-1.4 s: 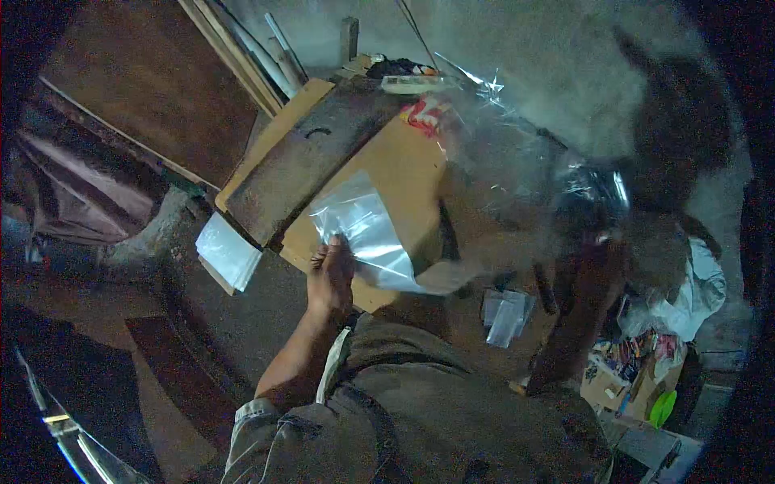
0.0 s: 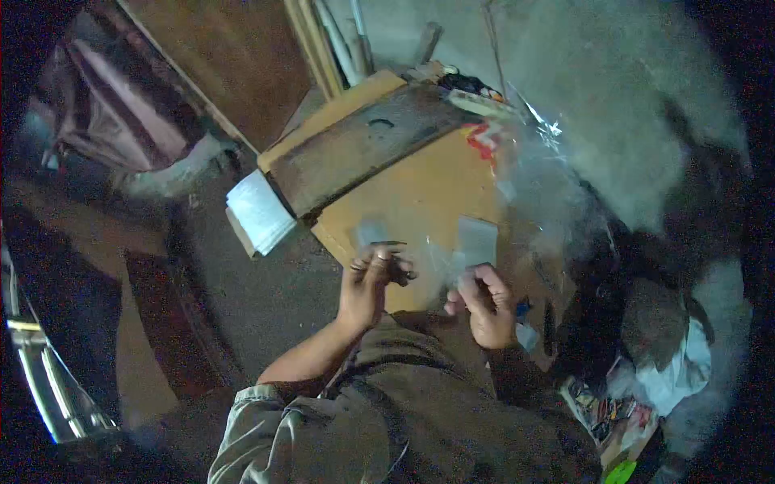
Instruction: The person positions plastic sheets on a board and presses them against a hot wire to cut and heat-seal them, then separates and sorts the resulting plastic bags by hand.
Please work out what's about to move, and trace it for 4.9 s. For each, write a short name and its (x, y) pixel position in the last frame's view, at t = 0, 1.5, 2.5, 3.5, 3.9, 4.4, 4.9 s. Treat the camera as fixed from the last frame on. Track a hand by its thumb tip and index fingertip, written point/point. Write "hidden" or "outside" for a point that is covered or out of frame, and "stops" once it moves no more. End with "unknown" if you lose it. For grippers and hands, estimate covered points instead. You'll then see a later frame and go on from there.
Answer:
large clear plastic sheet: (426, 248) (242, 258) (258, 239) (330, 215) (308, 156) (308, 167) (329, 178)
left hand: (386, 249)/(405, 249) (167, 239)/(180, 238) (187, 249)/(202, 253) (269, 208)/(250, 191) (249, 141)/(248, 132) (257, 169)/(251, 159) (303, 197)/(284, 180)
right hand: (464, 280)/(462, 278) (276, 283)/(277, 278) (284, 244)/(286, 239) (379, 173)/(398, 154) (331, 95)/(332, 89) (328, 126)/(326, 114) (354, 156)/(351, 141)

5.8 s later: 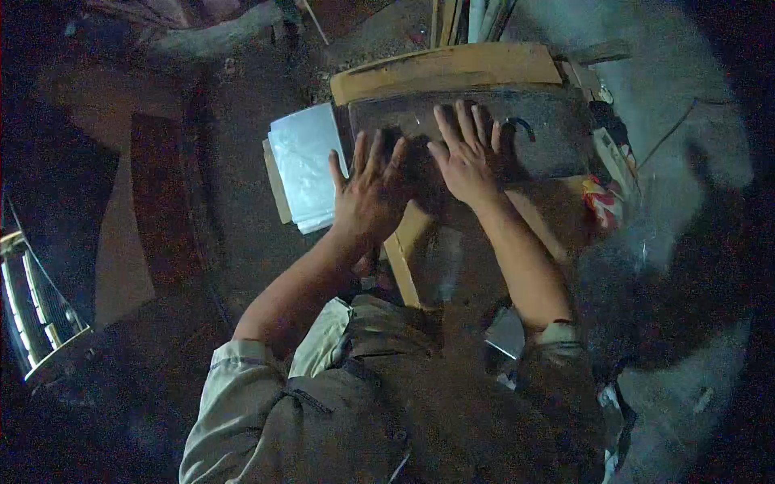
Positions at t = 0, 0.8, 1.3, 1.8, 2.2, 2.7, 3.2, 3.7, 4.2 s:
small clear plastic piece: hidden hidden hidden hidden (445, 268) (453, 255) (461, 261) (455, 273) (442, 260)
left hand: (408, 186)/(400, 141) (403, 223)/(401, 177) unknown
right hand: (438, 142)/(443, 107) (453, 191)/(459, 155) (449, 204)/(456, 165) (454, 209)/(464, 171) (458, 249)/(473, 232) (461, 253)/(472, 251) (472, 270)/(485, 249) (456, 284)/(461, 254) (446, 272)/(446, 268)

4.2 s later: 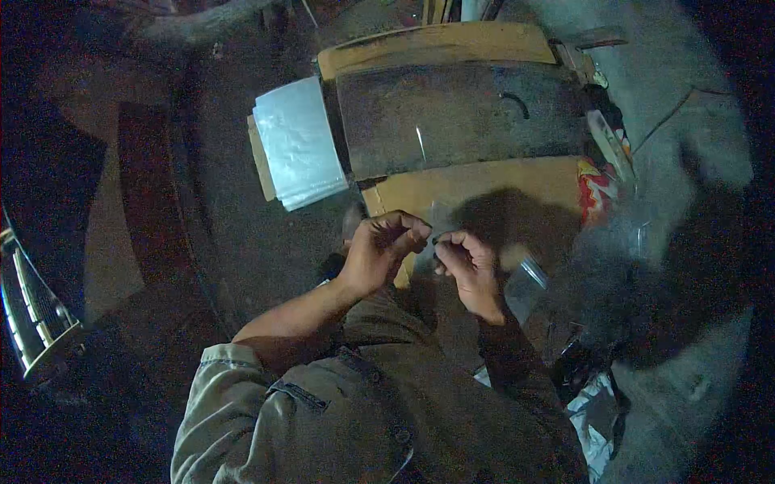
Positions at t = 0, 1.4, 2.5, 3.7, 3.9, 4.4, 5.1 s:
small clear plastic piece: (435, 235) (432, 173) (434, 171) (433, 172) (432, 171) hidden hidden
curved black hand tool: (517, 100) (517, 100) (516, 102) (443, 147) (465, 129) (504, 81) (513, 77)
left hand: (422, 234)/(425, 232) (455, 217)/(429, 170) (450, 216)/(431, 167) (451, 219)/(432, 167) (450, 211)/(430, 163) (444, 220)/(429, 176) (381, 151)/(400, 177)
right hand: (438, 249)/(438, 244) (441, 176)/(439, 171) (518, 110)/(527, 108) (458, 153)/(458, 146) (476, 140)/(480, 134) (504, 83)/(510, 79) (514, 98)/(522, 99)

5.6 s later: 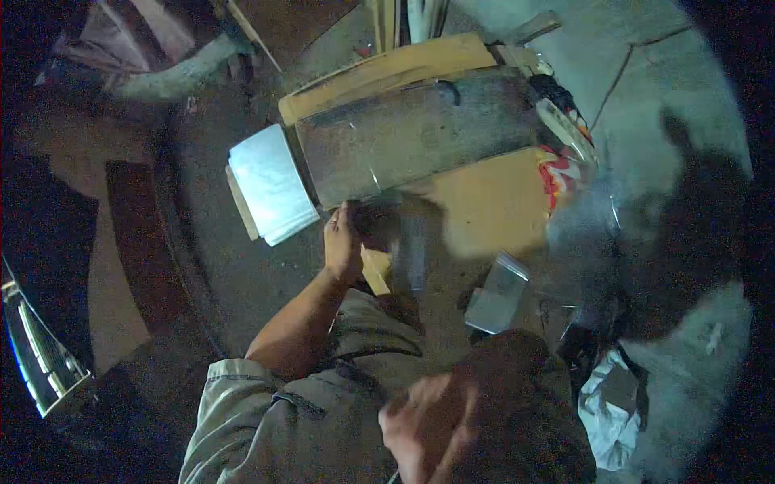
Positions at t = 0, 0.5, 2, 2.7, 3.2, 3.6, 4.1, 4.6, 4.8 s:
left hand: (346, 203)/(362, 210) (340, 199)/(364, 206) (276, 217)/(252, 191) (359, 218)/(341, 175) (364, 237)/(350, 187) (371, 245)/(351, 192) (370, 242)/(347, 192) (375, 242)/(348, 192) (381, 260)/(359, 208)
right hand: (440, 451)/(388, 428) (528, 437)/(531, 467) (390, 146)/(392, 152) (399, 154)/(401, 123) (384, 162)/(385, 130) (393, 177)/(390, 146) (405, 185)/(397, 156) (409, 186)/(406, 154) (425, 202)/(437, 176)

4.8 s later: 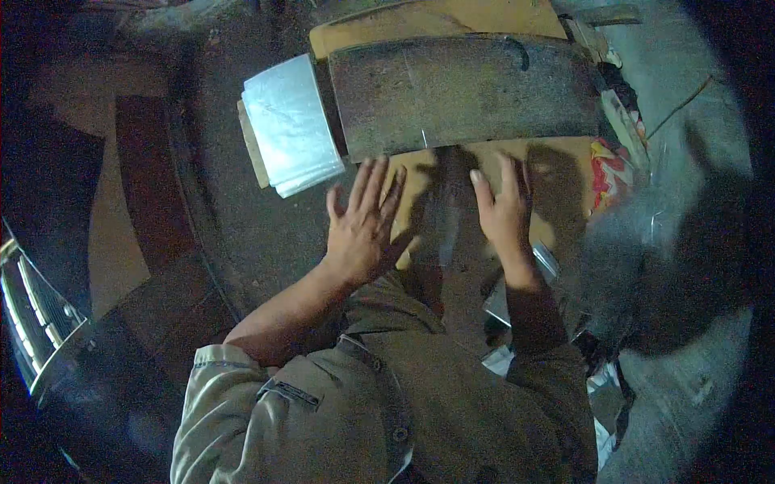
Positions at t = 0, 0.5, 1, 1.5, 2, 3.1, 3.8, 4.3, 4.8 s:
small clear plastic piece: (446, 232) (451, 214) (465, 222) (450, 239) (456, 239) (454, 237) (433, 184) (443, 173) (436, 161)
left hand: (414, 232)/(398, 167) (411, 276)/(411, 237) (412, 272)/(410, 238) (438, 247)/(436, 241) (416, 230)/(412, 231) (444, 231)/(443, 234) (393, 191)/(391, 182) (449, 225)/(433, 171) (457, 209)/(429, 157)
right hand: (476, 173)/(495, 147) (449, 225)/(464, 223) (469, 233)/(473, 232) (458, 258)/(456, 255) (472, 238)/(472, 231) (462, 251)/(461, 236) (446, 175)/(445, 176) (445, 176)/(443, 164) (439, 164)/(438, 165)

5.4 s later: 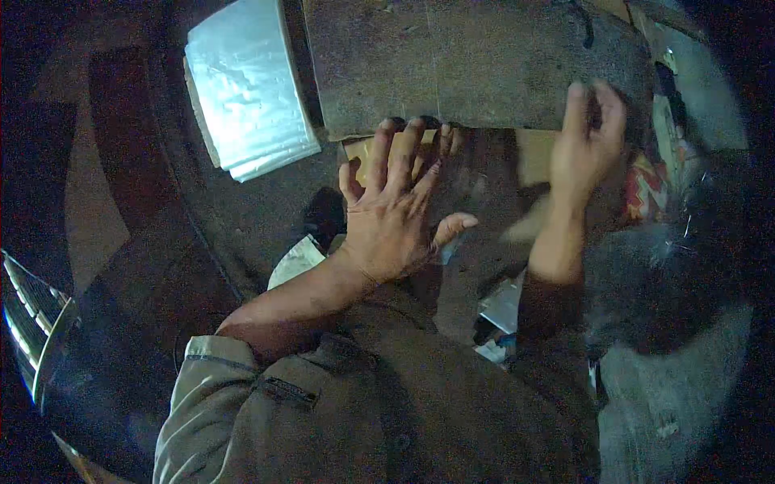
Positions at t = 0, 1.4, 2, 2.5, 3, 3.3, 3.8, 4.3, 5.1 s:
large clear plastic sheet: (434, 58) (434, 58) (434, 58) (434, 58) (434, 58) (441, 52) (429, 156) (505, 321) (647, 298)
small clear plastic piece: (454, 155) (455, 157) (454, 157) (461, 171) hidden hidden hidden hidden hidden
curved black hand tool: (586, 24) (480, 113) (474, 110) (585, 47) stops
left hand: (471, 222)/(447, 139) (465, 217)/(445, 139) (463, 219)/(444, 147) (470, 216)/(444, 139) (429, 269)/(417, 208) (412, 278)/(402, 224) (365, 280)/(394, 232) (394, 370)/(410, 363) (397, 366)/(415, 343)
right hand: (575, 85)/(595, 81) (511, 133)/(514, 122) (501, 132)/(502, 118) (589, 73)/(595, 68) (572, 118)/(583, 115) (469, 147)/(467, 144) (461, 233)/(450, 237) (466, 339)/(476, 310) (616, 346)/(613, 338)

